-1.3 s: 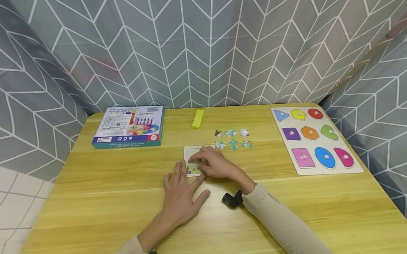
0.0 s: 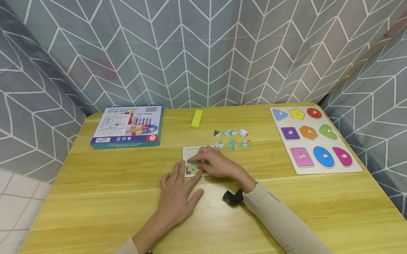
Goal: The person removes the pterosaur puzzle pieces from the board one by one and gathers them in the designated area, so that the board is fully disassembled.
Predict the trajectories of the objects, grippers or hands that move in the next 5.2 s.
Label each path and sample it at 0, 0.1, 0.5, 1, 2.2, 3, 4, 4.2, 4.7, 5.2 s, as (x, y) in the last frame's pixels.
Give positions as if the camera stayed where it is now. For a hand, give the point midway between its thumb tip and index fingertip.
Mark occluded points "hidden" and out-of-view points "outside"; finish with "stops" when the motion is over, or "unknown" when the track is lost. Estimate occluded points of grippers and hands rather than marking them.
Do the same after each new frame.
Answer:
green corner puzzle piece with dark patch: (191, 169) (191, 169) (191, 169) (191, 169) (192, 169) (191, 168) (191, 168) (191, 168) (191, 168) (206, 157)
right hand: (191, 164) (191, 164) (190, 164) (191, 164) (191, 165) (190, 165) (189, 165) (189, 165) (190, 163) (207, 151)

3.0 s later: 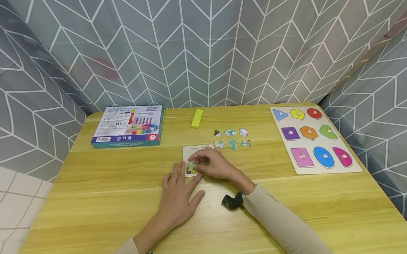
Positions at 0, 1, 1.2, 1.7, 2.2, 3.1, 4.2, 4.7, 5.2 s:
green corner puzzle piece with dark patch: (191, 168) (191, 168) (191, 168) (192, 167) (207, 156) (223, 157) (220, 157) hidden hidden
right hand: (190, 165) (190, 164) (190, 164) (191, 162) (207, 151) (221, 152) (212, 153) (199, 162) (198, 165)

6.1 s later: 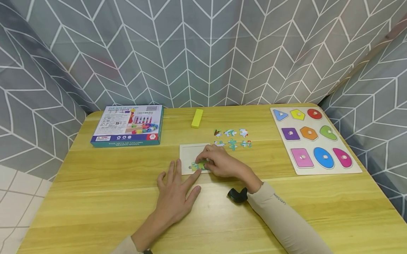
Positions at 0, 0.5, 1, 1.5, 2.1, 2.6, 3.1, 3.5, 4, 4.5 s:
green and blue edge puzzle piece: (197, 166) (197, 166) (197, 166) (198, 166) (198, 167) (199, 167) (199, 167) (199, 167) (199, 167) (204, 158)
right hand: (198, 165) (199, 165) (200, 166) (200, 166) (200, 166) (201, 166) (201, 166) (200, 166) (199, 165) (206, 155)

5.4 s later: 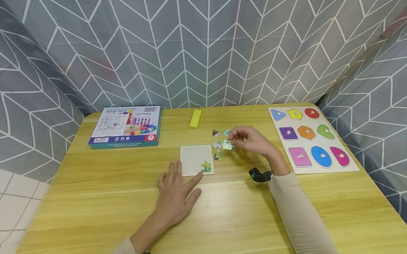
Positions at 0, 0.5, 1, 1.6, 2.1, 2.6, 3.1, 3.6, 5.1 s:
green and blue edge puzzle piece: (226, 145) (228, 151) (227, 154) (231, 155) (233, 157) (233, 157) hidden hidden hidden
right hand: (229, 143) (230, 148) (228, 151) (233, 152) (234, 154) (233, 158) (219, 156) (215, 158) (203, 168)

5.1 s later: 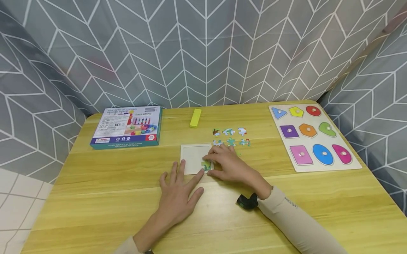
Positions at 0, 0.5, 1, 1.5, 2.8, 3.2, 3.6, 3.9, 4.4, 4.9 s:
green corner puzzle piece with leaves: (207, 166) (207, 166) (206, 165) (206, 166) (216, 154) (220, 150) (231, 146) (239, 149) (248, 155) (250, 157)
right hand: (203, 168) (203, 168) (203, 167) (203, 166) (214, 154) (219, 150) (231, 147) (239, 149) (247, 156) (249, 157)

